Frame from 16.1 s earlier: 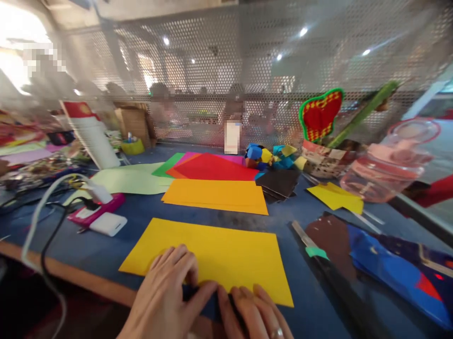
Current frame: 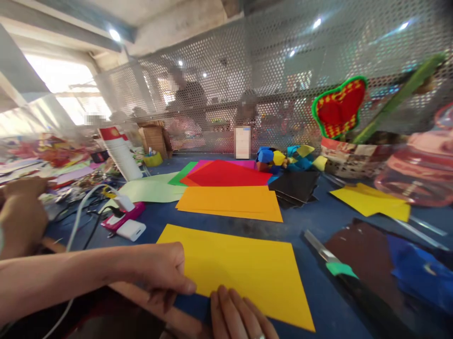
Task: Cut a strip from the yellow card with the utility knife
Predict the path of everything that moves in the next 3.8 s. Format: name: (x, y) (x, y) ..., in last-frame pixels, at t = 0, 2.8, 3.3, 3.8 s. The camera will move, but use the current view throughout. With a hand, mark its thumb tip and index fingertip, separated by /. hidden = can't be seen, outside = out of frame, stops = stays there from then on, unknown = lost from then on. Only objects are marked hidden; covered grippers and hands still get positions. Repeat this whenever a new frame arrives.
yellow card: (237, 270) (241, 263) (233, 263) (222, 264)
left hand: (194, 292)/(163, 313) (148, 272)/(117, 287) (141, 264)/(119, 279) (199, 265)/(205, 229)

